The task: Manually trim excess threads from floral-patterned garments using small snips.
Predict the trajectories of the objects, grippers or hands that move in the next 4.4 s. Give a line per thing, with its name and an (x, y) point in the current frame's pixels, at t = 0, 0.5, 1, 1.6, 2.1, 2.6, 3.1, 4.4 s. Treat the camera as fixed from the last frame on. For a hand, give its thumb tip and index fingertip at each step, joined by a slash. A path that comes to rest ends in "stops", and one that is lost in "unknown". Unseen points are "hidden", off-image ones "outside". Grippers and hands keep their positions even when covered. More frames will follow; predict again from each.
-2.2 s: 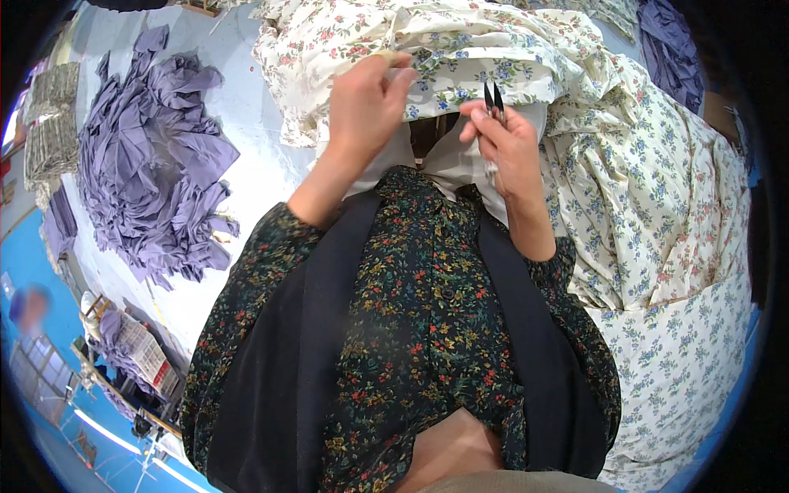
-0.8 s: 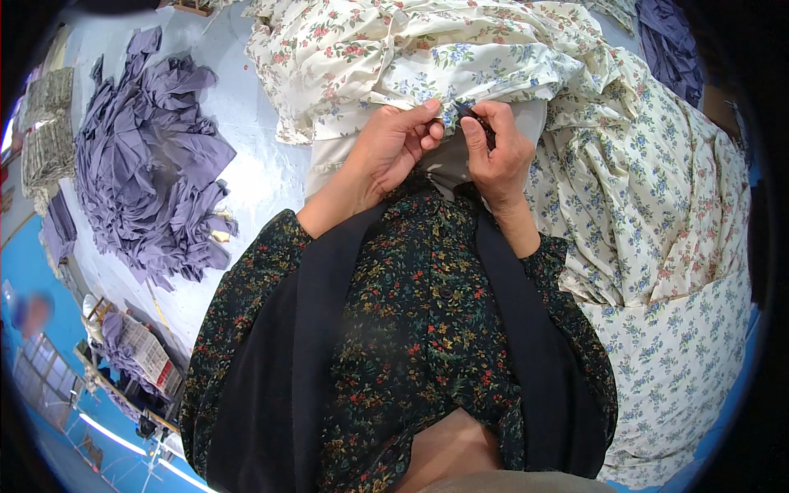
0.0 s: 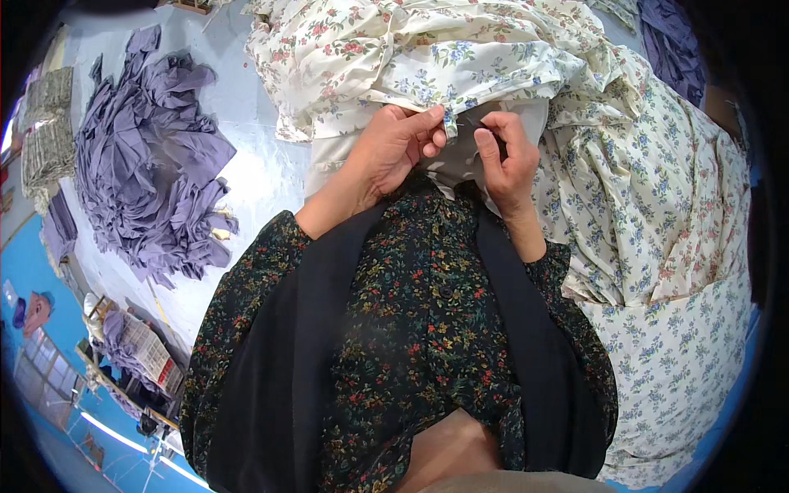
small black thread snips: (486, 131) (484, 132) (485, 129) (545, 85) (456, 101) (449, 103) (500, 112) (509, 145)
cream floral garment with ties: (413, 59) (415, 60) (411, 60) (410, 53) (396, 47) (395, 47) (402, 50) (423, 53)
left hand: (439, 105)/(443, 124) (442, 110)/(447, 127) (439, 109)/(445, 128) (426, 95)/(426, 91) (421, 86)/(426, 81) (415, 86)/(416, 84) (418, 121)/(423, 118) (418, 45)/(448, 46)
right hand: (481, 127)/(489, 123) (475, 129)/(484, 125) (471, 131)/(480, 120) (543, 91)/(521, 65) (449, 106)/(465, 95) (446, 107)/(461, 100) (505, 105)/(498, 114) (484, 152)/(477, 148)

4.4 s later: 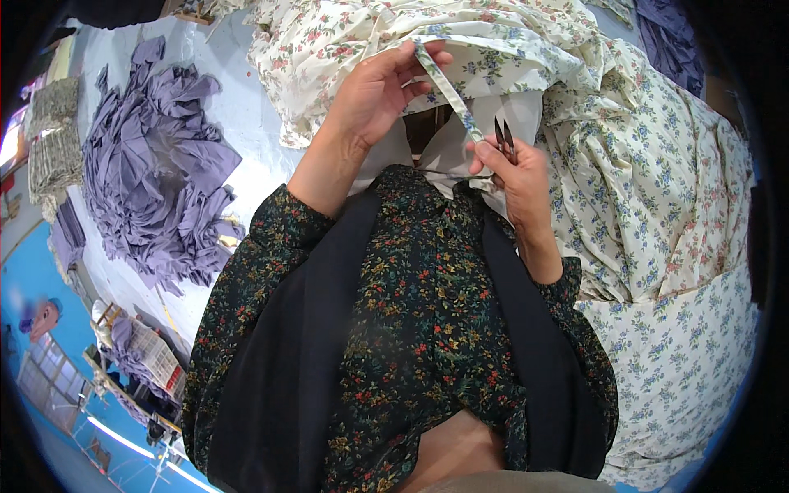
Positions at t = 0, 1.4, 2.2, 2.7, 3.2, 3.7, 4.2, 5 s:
small black thread snips: (504, 141) (482, 113) (483, 116) (491, 119) (490, 119) (497, 122) (504, 128) (511, 129)
left hand: (409, 45)/(439, 45) (460, 114)/(460, 117) (469, 118)/(467, 119) (467, 121)/(462, 125) (456, 102)/(453, 111) (457, 102)/(457, 112) (422, 66)/(422, 80) (441, 92)/(436, 108)
right hand: (480, 147)/(473, 145) (483, 113)/(486, 106) (484, 115)/(486, 110) (481, 109)/(480, 106) (490, 112)/(484, 108) (490, 113)/(491, 106) (489, 132)/(482, 134) (499, 135)/(489, 129)

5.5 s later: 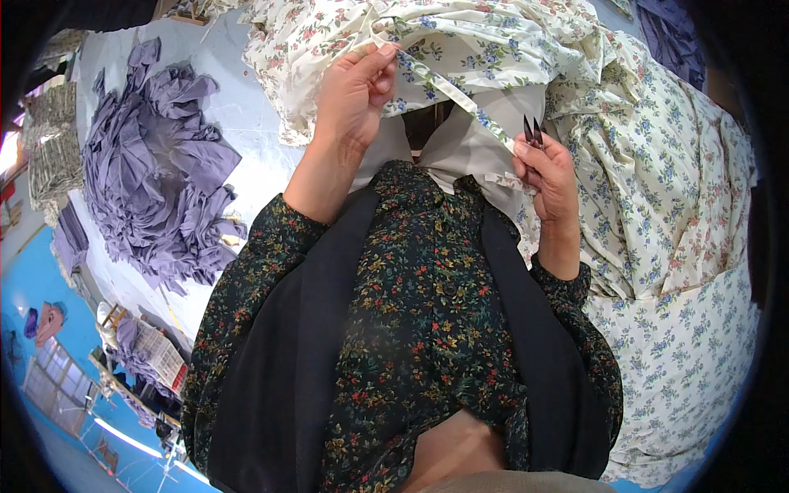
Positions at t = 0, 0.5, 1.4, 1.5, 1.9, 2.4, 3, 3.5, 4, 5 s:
small black thread snips: (534, 137) (487, 122) outside outside hidden hidden hidden outside outside hidden
cream floral garment with ties: (413, 43) (411, 45) (376, 50) (386, 33) (393, 13) outside outside (179, 184) (236, 177) (264, 202)
left hand: (389, 49)/(395, 51) (394, 69)/(403, 73) (307, 121)/(295, 105) (285, 106)/(291, 101) (281, 70)/(287, 61) outside (282, 45)/outside (144, 394)/(139, 410) (163, 295)/(147, 303) (240, 217)/(242, 212)
right hand: (520, 144)/(515, 142) (468, 116)/(463, 107) outside outside outside unknown

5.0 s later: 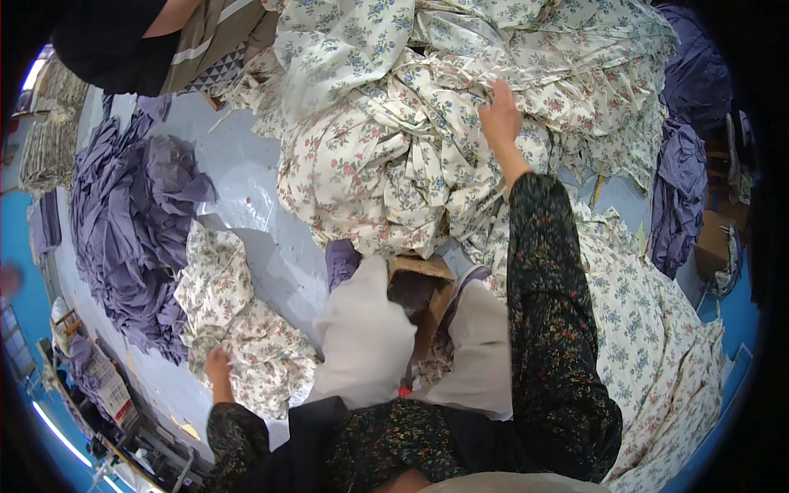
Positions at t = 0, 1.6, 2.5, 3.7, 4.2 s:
cream floral garment with ties: (240, 323) (248, 452) stops
cream floral garment with ties: (401, 160) (299, 314) (436, 415) (396, 377) (370, 344)
left hand: (221, 352)/(223, 346) (47, 353)/(30, 326) (109, 310)/(106, 289) (419, 370)/(422, 358) (151, 465)/(179, 462)
right hand: (486, 102)/(491, 83) (515, 280)/(530, 268) unknown

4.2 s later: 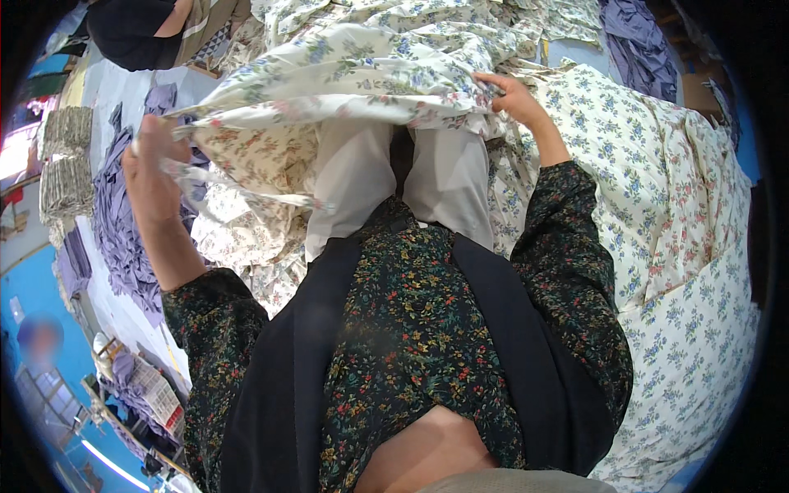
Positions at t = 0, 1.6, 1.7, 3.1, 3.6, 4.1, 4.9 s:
small black thread snips: hidden (411, 167) (411, 167) (446, 183) (460, 161) (440, 182) (416, 134)
cream floral garment with ties: (339, 99) (330, 157) (330, 157) (340, 156) (340, 156) (340, 157) (315, 149)
left hand: (145, 117)/(164, 142) (378, 156)/(387, 170) (378, 156)/(387, 170) (418, 187)/(424, 186) (417, 184)/(417, 188) (415, 179)/(413, 185) (365, 140)/(371, 136)
right hand: (498, 107)/(474, 78) (408, 172)/(416, 168) (408, 170)/(416, 166) (439, 191)/(435, 200) (445, 168)/(441, 169) (434, 182)/(438, 180) (414, 139)/(416, 131)

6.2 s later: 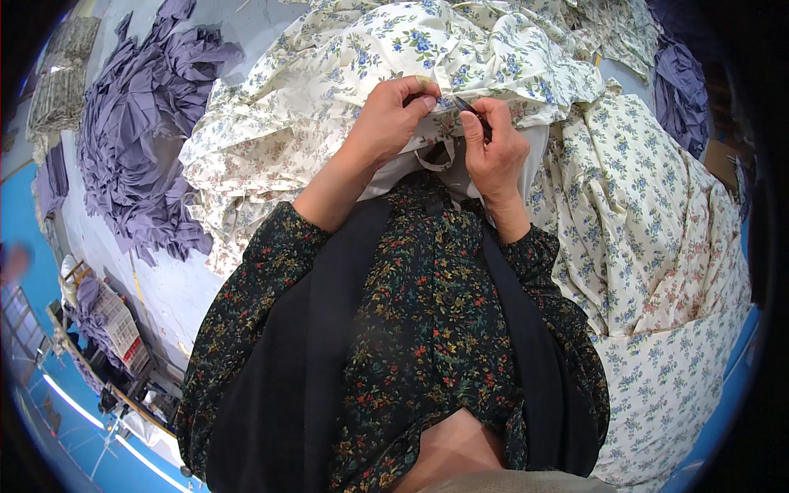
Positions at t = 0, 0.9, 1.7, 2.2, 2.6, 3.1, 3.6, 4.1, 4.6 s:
small black thread snips: (472, 112) (481, 125) (515, 163) (521, 168) (526, 165) (518, 159) (504, 162) (510, 162) (513, 153)
cream floral garment with ties: (364, 84) (383, 89) (388, 82) (396, 86) (396, 93) stops
left hand: (432, 101)/(437, 97) (444, 179)/(458, 183) (435, 71)/(453, 60) (466, 111)/(469, 120) (476, 128)/(470, 142) (487, 157)/(481, 162) (481, 144)/(479, 149) (481, 148)/(479, 153) (485, 148)/(489, 151)
right hand: (468, 112)/(478, 111) (473, 130)/(463, 134) (498, 167)/(492, 162) (505, 171)/(499, 166) (510, 173)/(502, 165) (503, 164)/(499, 155) (501, 161)/(509, 156) (504, 153)/(499, 154) (494, 158)/(490, 159)

